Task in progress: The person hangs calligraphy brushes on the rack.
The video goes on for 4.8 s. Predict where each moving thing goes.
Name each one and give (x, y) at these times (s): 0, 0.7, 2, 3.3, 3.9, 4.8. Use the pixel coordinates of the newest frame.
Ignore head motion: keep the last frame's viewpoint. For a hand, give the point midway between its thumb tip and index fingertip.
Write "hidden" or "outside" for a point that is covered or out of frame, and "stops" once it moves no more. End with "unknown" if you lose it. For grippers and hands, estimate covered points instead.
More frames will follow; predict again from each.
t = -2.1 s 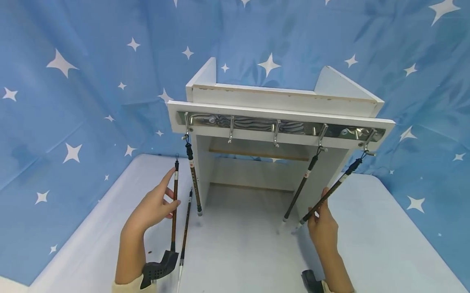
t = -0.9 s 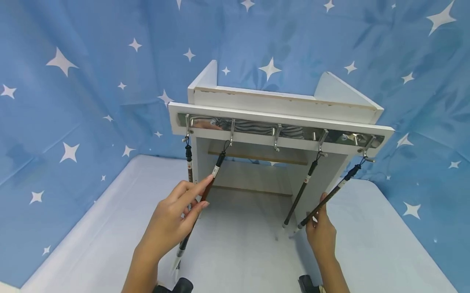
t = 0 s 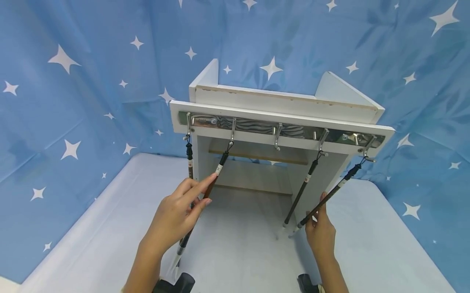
brown calligraphy brush: (203, 202) (204, 203) (205, 202) (231, 181) stops
left hand: (216, 190) (214, 189) (210, 188) (201, 186) (204, 205) (187, 218)

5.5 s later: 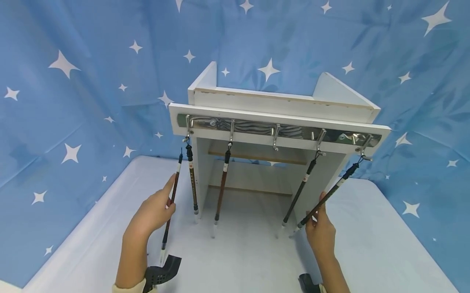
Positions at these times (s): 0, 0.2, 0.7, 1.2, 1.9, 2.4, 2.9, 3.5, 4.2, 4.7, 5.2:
brown calligraphy brush: (172, 203) (172, 185) (182, 182) (223, 184) (238, 191) (237, 190) (241, 191) (238, 189) (244, 194) (255, 194) hidden
left hand: (178, 190) (174, 179) (185, 180) (219, 194) (235, 201) (236, 201) (239, 203) (236, 203) (245, 201) (258, 204) unknown

